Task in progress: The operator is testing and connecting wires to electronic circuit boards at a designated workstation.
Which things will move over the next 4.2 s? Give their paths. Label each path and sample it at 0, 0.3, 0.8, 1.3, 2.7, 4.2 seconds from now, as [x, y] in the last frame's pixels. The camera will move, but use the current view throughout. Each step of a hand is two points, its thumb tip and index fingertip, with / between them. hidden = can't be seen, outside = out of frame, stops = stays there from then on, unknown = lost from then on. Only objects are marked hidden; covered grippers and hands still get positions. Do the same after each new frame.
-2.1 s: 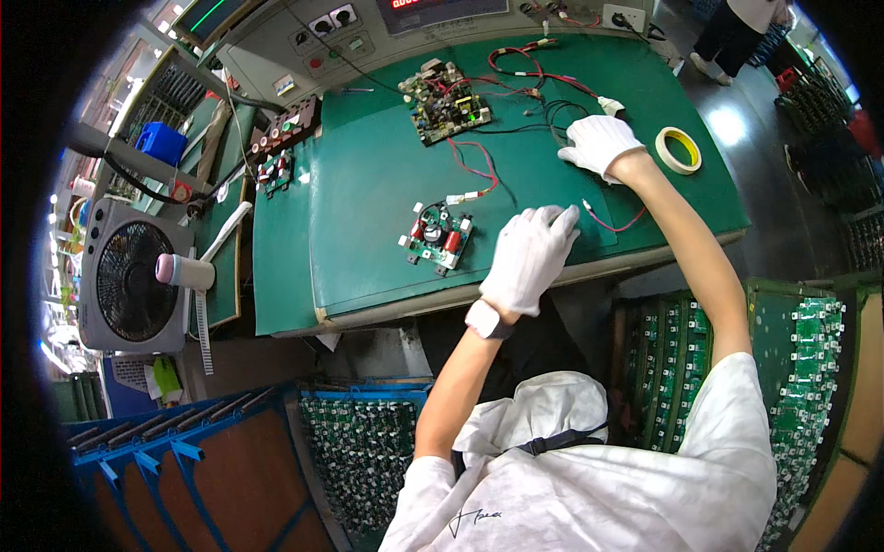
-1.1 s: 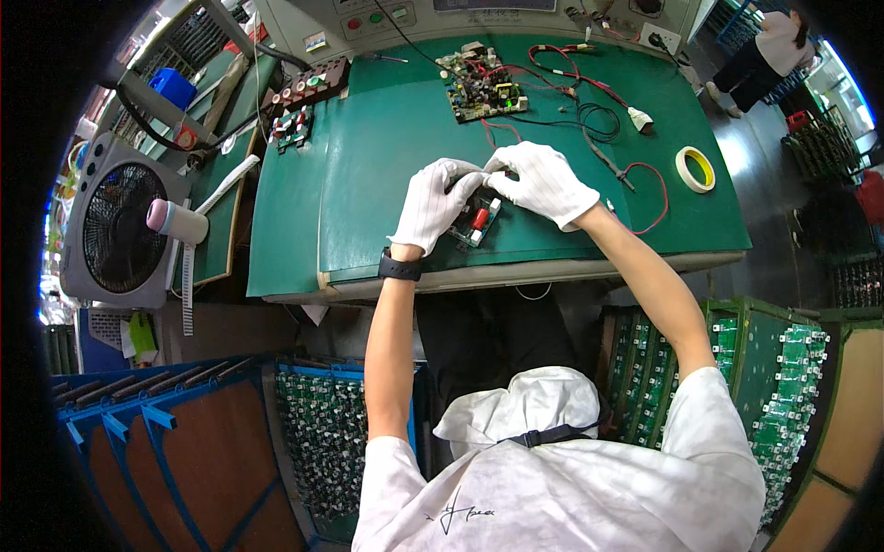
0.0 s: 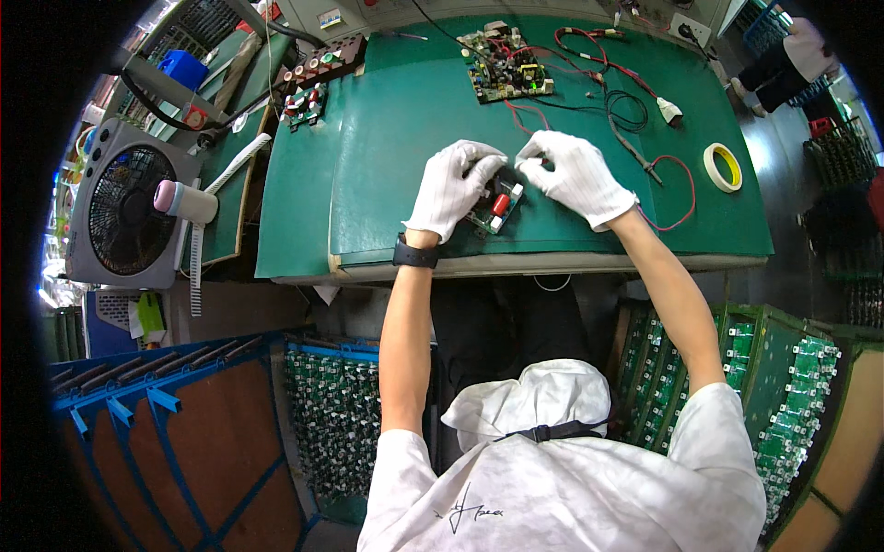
small green circuit board with red capacitors: [492, 201] [487, 191] [490, 198] [485, 193] [295, 145] hidden
red wire harness with white connector: [535, 127] [548, 132] [555, 141] stops
left hand: [497, 159]/[496, 156] [482, 158]/[484, 141] [477, 201]/[479, 173] [481, 203]/[477, 176] [298, 149]/[287, 143] [408, 104]/[400, 99]
right hand: [527, 165]/[531, 157] [542, 177]/[544, 142] [536, 215]/[536, 183] [533, 216]/[532, 193] [538, 217]/[540, 197] [753, 436]/[765, 438]

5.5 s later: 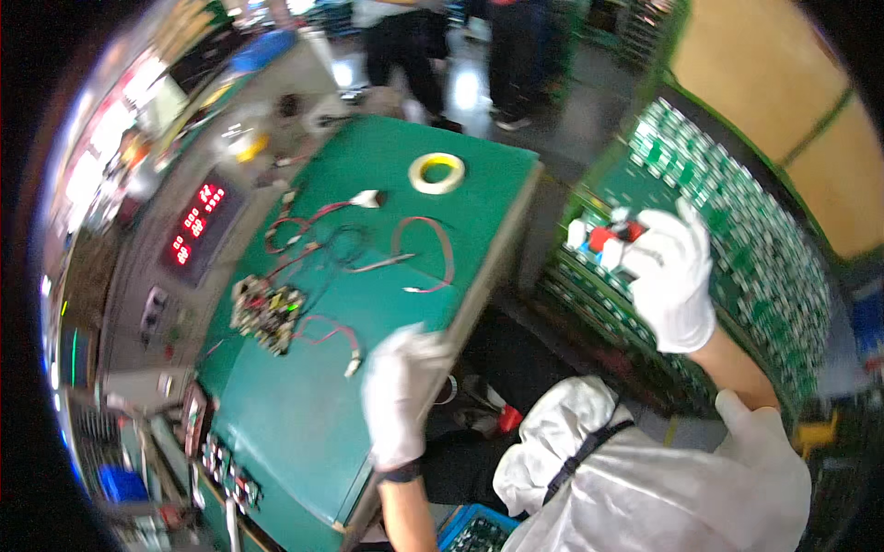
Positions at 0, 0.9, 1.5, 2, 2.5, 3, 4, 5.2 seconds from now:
small green circuit board with red capacitors: [608, 241] [324, 401] [303, 401] [307, 409] [304, 409] [311, 403] [329, 410] [334, 419]
red wire harness with white connector: [337, 333] [337, 333] [337, 333] [337, 333] [337, 333] [322, 336] [321, 335] [306, 372]
left hand: [379, 359]/[398, 342] [290, 416]/[304, 391] [261, 401]/[282, 394] [273, 405]/[275, 420] [301, 405]/[293, 412] [305, 395]/[303, 401] [304, 407]/[300, 403] [314, 405]/[310, 384]
right hand: [627, 260]/[627, 257] [359, 400]/[338, 414] [385, 362]/[372, 360] [401, 365]/[390, 363] [391, 365]/[377, 365] [361, 357]/[340, 347] [352, 363]/[341, 357] [313, 372]/[298, 383]

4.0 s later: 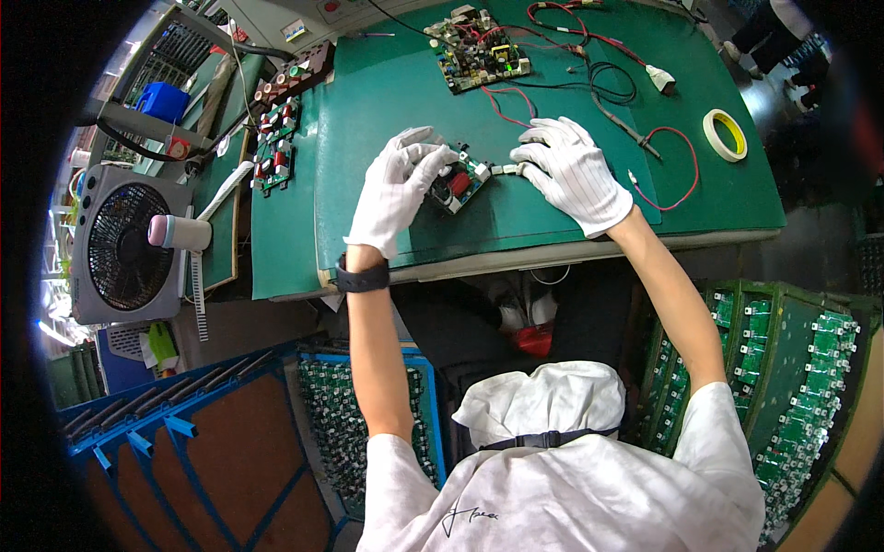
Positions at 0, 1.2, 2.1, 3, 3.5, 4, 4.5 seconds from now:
red wire harness with white connector: [524, 120] [473, 130] [466, 140] [463, 149] [506, 132] stops
left hand: [441, 153]/[437, 147] [454, 161]/[465, 143] [451, 161]/[466, 143] [453, 160]/[467, 153] [394, 146]/[405, 116] [482, 331]/[548, 304] [506, 290]/[489, 288]
right hand: [523, 170]/[520, 154] [490, 136]/[467, 129] [488, 135]/[456, 130] [471, 147]/[458, 128] [619, 141]/[610, 87] [573, 417]/[555, 349] [508, 384]/[486, 350]

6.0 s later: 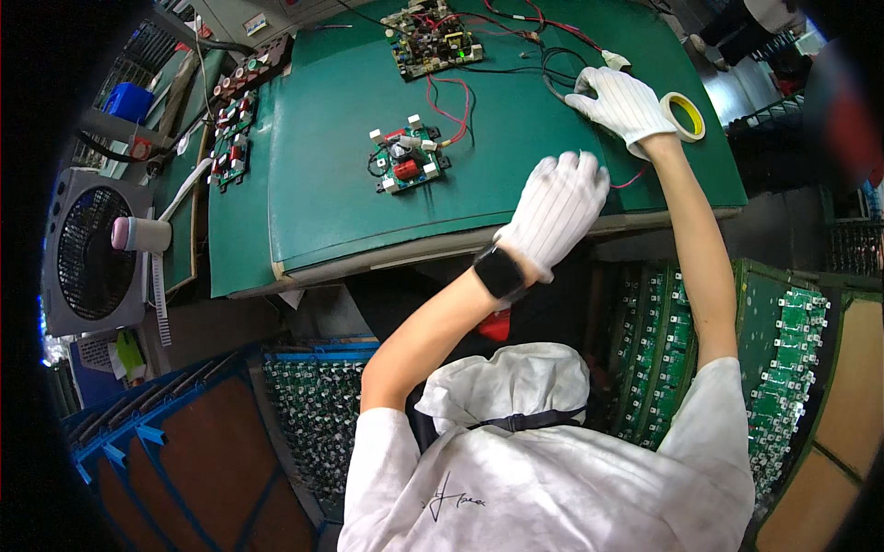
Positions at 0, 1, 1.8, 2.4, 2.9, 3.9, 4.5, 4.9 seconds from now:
gray test probe with black cable: [569, 102] [577, 165] [481, 102] [464, 98] [455, 112] [461, 105] [486, 120] [466, 142]
red test lead with clip: [628, 182] [429, 261] [441, 186] [445, 189] [439, 190] [449, 184] [451, 203] [440, 209]
left hand: [581, 196]/[588, 180] [342, 193]/[328, 186] [365, 161]/[364, 148] [381, 173]/[378, 158] stops
right hand: [571, 97]/[584, 85] [620, 135]/[592, 138] [488, 90]/[485, 94] [463, 84]/[462, 88] [454, 108]/[456, 103] [455, 102]/[456, 102] [482, 97]/[480, 109] [457, 141]/[457, 137]

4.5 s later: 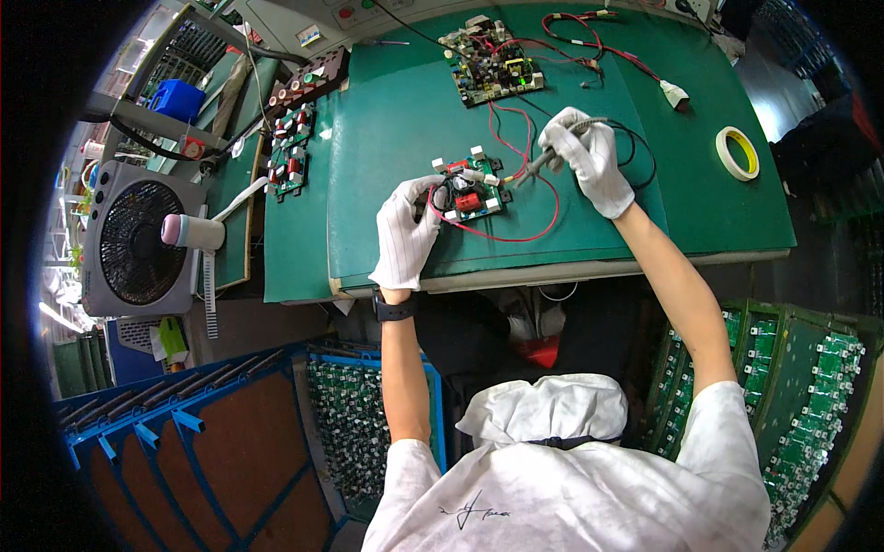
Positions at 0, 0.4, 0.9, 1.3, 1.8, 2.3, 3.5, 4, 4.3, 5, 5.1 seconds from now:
small green circuit board with red capacitors: [467, 189] [467, 189] [467, 189] [467, 189] [467, 189] [467, 189] [467, 189] [476, 196] [472, 175] [504, 175] [502, 180]
gray test probe with black cable: [550, 153] [530, 175] [531, 179] [526, 174] [539, 152] [543, 118] [648, 203] [646, 208] [641, 199] [634, 193] [646, 195]
red test lead with clip: [514, 240] [503, 246] [516, 250] [513, 248] [499, 238] [508, 208] [579, 307] [585, 296] [595, 291] [596, 288] [603, 287]
left hand: [442, 192]/[438, 180] [443, 192]/[440, 180] [449, 199]/[449, 186] [446, 196]/[445, 180] [437, 191]/[435, 180] [425, 190]/[414, 180] [434, 167]/[488, 153] [445, 183]/[468, 167] [463, 184]/[449, 154] [505, 183]/[470, 185] [490, 198]/[457, 184]
right hand: [547, 130]/[544, 142] [521, 175]/[521, 170] [526, 179]/[528, 178] [520, 173]/[524, 173] [547, 128]/[540, 144] [518, 56]/[518, 98] [701, 120]/[614, 150] [663, 151]/[602, 186] [662, 143]/[598, 174] [657, 140]/[598, 161] [669, 137]/[607, 157]

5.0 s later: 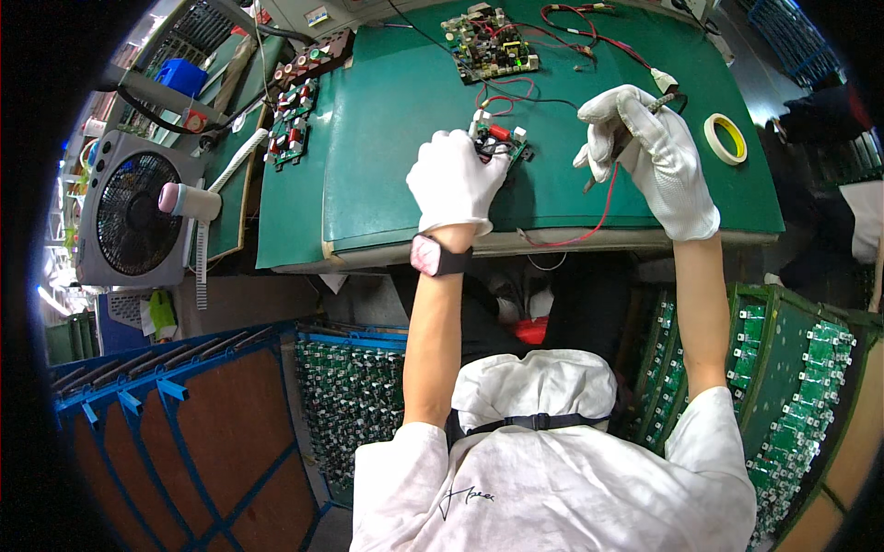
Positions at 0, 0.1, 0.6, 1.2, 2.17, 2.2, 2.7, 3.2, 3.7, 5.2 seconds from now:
gray test probe with black cable: [617, 146] [629, 150] [616, 151] [642, 200] [576, 157] [575, 157] [580, 151] [576, 156] [571, 153] [561, 161]
red test lead with clip: [583, 236] [590, 236] [595, 230] [521, 207] [497, 188] [496, 188] [498, 203] [502, 210] stops
left hand: [497, 154]/[464, 156] [483, 165]/[452, 152] [515, 244]/[536, 225] [424, 187]/[434, 171] [464, 130]/[464, 120] [465, 130]/[465, 120] [464, 134]/[463, 124] [466, 136]/[462, 127] [467, 135]/[463, 126] [473, 144]/[471, 141]
right hand: [637, 97]/[584, 120] [648, 96]/[593, 117] [653, 92]/[597, 103] [708, 156]/[646, 158] [584, 164]/[582, 150] [584, 163]/[582, 150] [590, 153]/[591, 142] [582, 153]/[583, 147] [573, 158]/[575, 144] [563, 166]/[564, 152]

